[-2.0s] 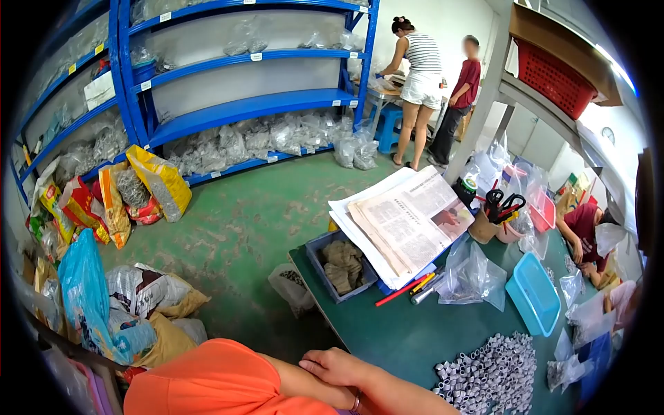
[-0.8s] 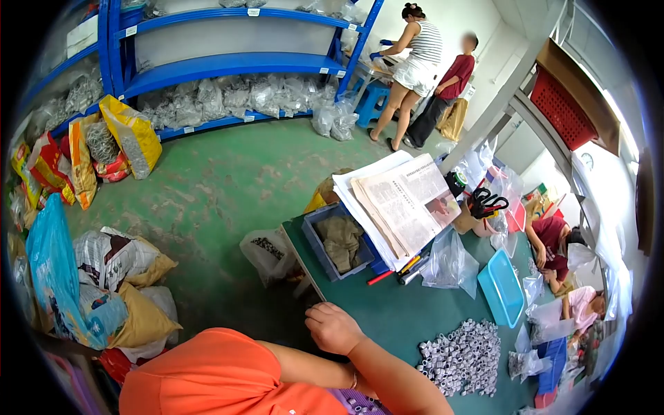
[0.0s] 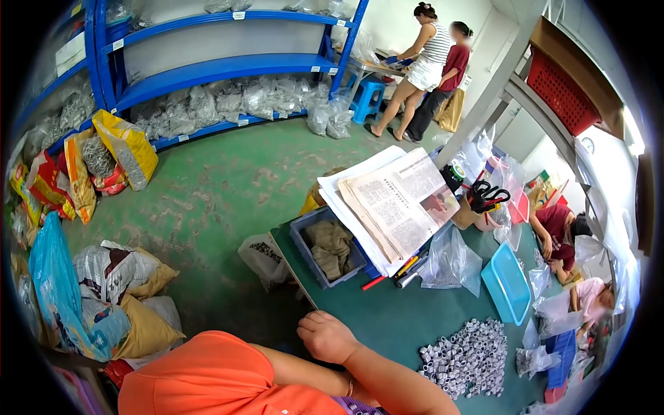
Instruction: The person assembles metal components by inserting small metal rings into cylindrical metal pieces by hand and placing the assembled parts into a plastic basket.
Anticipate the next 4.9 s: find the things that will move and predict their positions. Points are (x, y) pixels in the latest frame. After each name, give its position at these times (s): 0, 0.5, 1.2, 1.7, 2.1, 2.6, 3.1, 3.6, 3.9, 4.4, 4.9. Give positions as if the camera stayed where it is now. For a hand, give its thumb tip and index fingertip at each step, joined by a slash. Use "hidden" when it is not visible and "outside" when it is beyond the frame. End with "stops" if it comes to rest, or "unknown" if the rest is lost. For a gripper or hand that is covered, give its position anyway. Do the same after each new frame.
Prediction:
small ribbed metal ring: hidden hidden hidden hidden hidden (422, 385) (414, 393) stops
left hand: (385, 410)/(390, 406) (384, 403)/(390, 400) (387, 394)/(395, 391) (397, 386)/(408, 380) (419, 383)/(438, 369) (408, 389)/(415, 387) (409, 395)/(418, 391) (406, 398)/(417, 392) (407, 399)/(419, 391) (409, 401)/(416, 393) (409, 400)/(413, 393)
right hand: (307, 340)/(304, 336) (306, 340)/(302, 334) (306, 339)/(292, 324) (422, 373)/(429, 358) (430, 404)/(442, 392) (440, 413)/(449, 403) (433, 414)/(437, 412) (423, 411)/(434, 409) (430, 401)/(437, 397) (433, 401)/(437, 399) (439, 400)/(443, 395)

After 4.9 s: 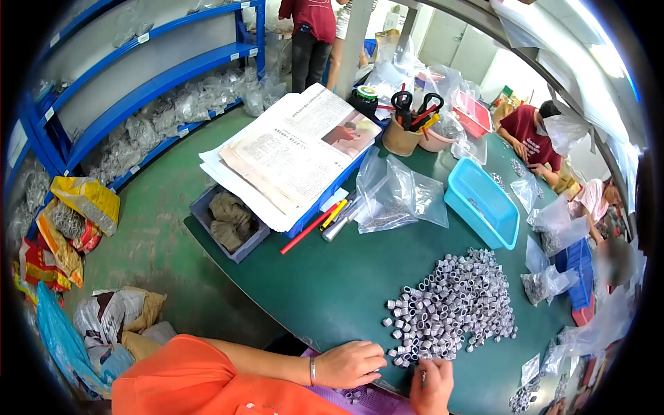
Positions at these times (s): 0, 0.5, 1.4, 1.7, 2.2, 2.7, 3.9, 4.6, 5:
small ribbed metal ring: (379, 368) (379, 367) (379, 353) hidden hidden hidden hidden hidden hidden
small ribbed metal ring: (419, 376) (421, 382) (421, 382) (405, 380) (402, 388) (395, 391) hidden hidden hidden
small ribbed metal ring: hidden hidden hidden hidden hidden hidden (411, 367) (411, 367) (410, 381)
left hand: (378, 375)/(381, 365) (378, 371)/(383, 363) (382, 360)/(397, 344) (381, 363)/(396, 355) (385, 391)/(401, 379) (384, 394)/(394, 384) (369, 367)/(382, 358) stops
right hand: (421, 369)/(424, 362) (509, 228)/(508, 224) (425, 375)/(440, 361) (398, 384)/(410, 380) (397, 392)/(404, 381) (398, 392)/(391, 387) (404, 387)/(408, 378) (405, 381)/(411, 378) (410, 384)/(416, 370)

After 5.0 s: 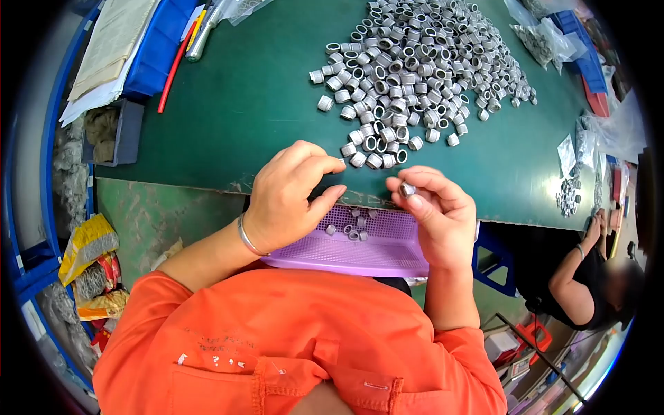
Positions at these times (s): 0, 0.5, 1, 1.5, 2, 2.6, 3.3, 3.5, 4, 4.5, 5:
small ribbed metal ring: (407, 190) (376, 226) hidden hidden hidden hidden hidden hidden hidden hidden hidden
small ribbed metal ring: (402, 157) (402, 157) (403, 183) (383, 217) hidden hidden hidden hidden hidden hidden hidden
small ribbed metal ring: (388, 161) (388, 161) (388, 161) (388, 161) (403, 179) hidden hidden hidden hidden hidden hidden
small ribbed metal ring: hidden hidden hidden hidden hidden (352, 161) (357, 189) (353, 187) (351, 189) hidden hidden
small ribbed metal ring: hidden hidden hidden hidden hidden (401, 167) (401, 192) (387, 214) hidden hidden hidden
small ribbed metal ring: hidden hidden hidden hidden hidden (389, 159) (389, 159) (389, 159) (395, 177) hidden hidden
small ribbed metal ring: hidden hidden hidden hidden hidden hidden hidden hidden (379, 150) (379, 150) (393, 176)
small ribbed metal ring: hidden hidden hidden hidden hidden hidden hidden hidden hidden (324, 160) (342, 157)
left hand: (334, 186)/(339, 165) (334, 186)/(337, 166) (333, 187)/(338, 166) (332, 186)/(338, 161) (361, 181)/(372, 161) (350, 167)/(362, 150) (351, 185)/(361, 171) (347, 197)/(353, 174) (346, 186)/(353, 173) (342, 225)/(352, 219) (338, 163)/(344, 149)
right hand: (409, 195)/(410, 168) (401, 206)/(398, 198) (401, 193)/(404, 167) (399, 208)/(396, 200) (406, 178)/(405, 161) (402, 176)/(404, 161) (405, 190)/(405, 177) (399, 199)/(402, 196) (397, 184)/(397, 156) (389, 194)/(387, 191) (397, 180)/(391, 158)

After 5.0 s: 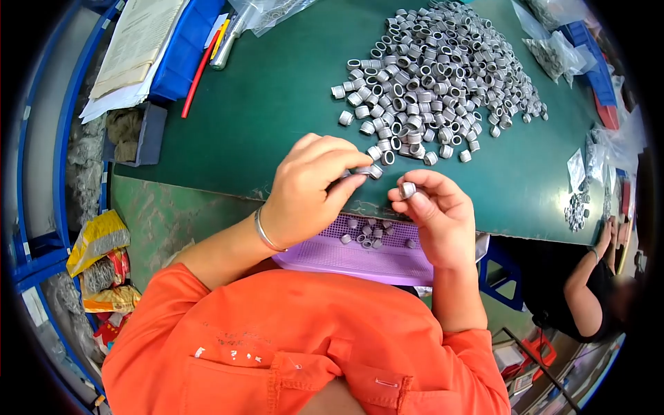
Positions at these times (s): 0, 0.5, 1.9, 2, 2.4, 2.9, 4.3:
small ribbed metal ring: (361, 170) (350, 151) (359, 196) (360, 197) hidden hidden hidden
small ribbed metal ring: hidden hidden (391, 198) (391, 198) (415, 192) hidden hidden
small ribbed metal ring: hidden hidden (350, 144) (350, 144) (351, 146) (341, 159) (347, 166)
left hand: (357, 176)/(363, 163) (338, 162)/(346, 147) (356, 204)/(355, 180) (357, 207)/(356, 184) (352, 176)/(356, 150) (343, 175)/(345, 149) (346, 172)/(345, 147)
right hand: (412, 194)/(407, 172) (420, 201)/(416, 183) (398, 204)/(394, 185) (398, 204)/(394, 185) (422, 196)/(417, 175) outside (392, 189)/(393, 166)

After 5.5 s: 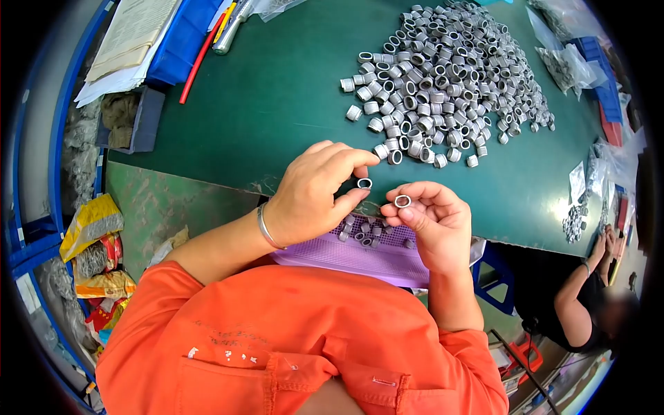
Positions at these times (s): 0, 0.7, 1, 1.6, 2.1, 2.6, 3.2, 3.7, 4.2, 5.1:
small ribbed metal ring: (395, 157) (395, 157) (398, 178) (390, 192) hidden hidden hidden hidden hidden hidden
small ribbed metal ring: (381, 151) (381, 151) (381, 151) (381, 151) (382, 161) (390, 182) (390, 190) (391, 204) (392, 211) (369, 178)
small ribbed metal ring: hidden hidden hidden hidden (425, 155) (416, 183) (408, 192) (405, 204) hidden hidden
left hand: (360, 191)/(374, 164) (360, 186)/(368, 171) (359, 184)/(365, 167) (362, 192)/(367, 180) (379, 174)/(382, 152) (375, 189)/(387, 170) (382, 201)/(391, 175) (380, 215)/(389, 191) (379, 221)/(387, 197) (365, 192)/(371, 170)
right hand: (404, 207)/(403, 188) (401, 184)/(402, 164) (398, 187)/(401, 171) (393, 200)/(390, 180) (420, 167)/(431, 148) (407, 194)/(417, 174) (410, 200)/(418, 182) (406, 211)/(408, 193) (398, 218)/(393, 199) (414, 189)/(424, 176)

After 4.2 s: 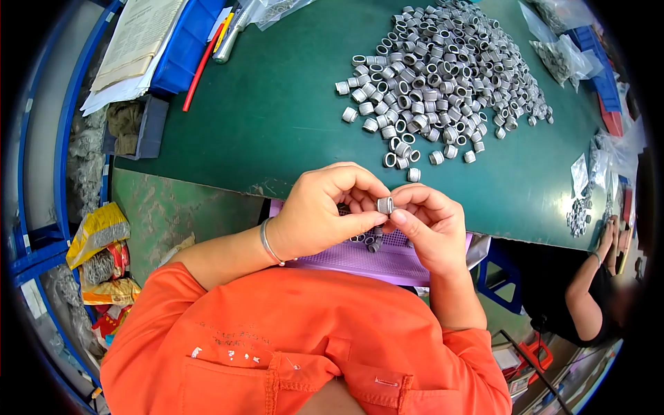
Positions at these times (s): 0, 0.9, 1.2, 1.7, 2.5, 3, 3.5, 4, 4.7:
small ribbed metal ring: (385, 205) (361, 174) (348, 159) stops
small ribbed metal ring: (414, 174) (411, 181) (415, 197) hidden hidden hidden hidden hidden hidden
small ribbed metal ring: (436, 158) (436, 158) (436, 158) (435, 157) (418, 177) (423, 188) hidden hidden hidden
small ribbed metal ring: hidden hidden hidden hidden (450, 151) (450, 151) (424, 193) (421, 200) hidden
small ribbed metal ring: hidden hidden hidden hidden hidden hidden (449, 151) (449, 151) (424, 175)
left hand: (377, 218)/(383, 194) (361, 190)/(366, 168) (350, 170)/(351, 153) (348, 174)/(349, 156) stops
right hand: (395, 215)/(390, 197) (411, 187)/(421, 173) (410, 209)/(420, 185) (438, 173)/(438, 161) (417, 188)/(426, 166) (420, 191)/(426, 178) (419, 201)/(435, 181) (406, 211)/(423, 196) (421, 184)/(428, 167)

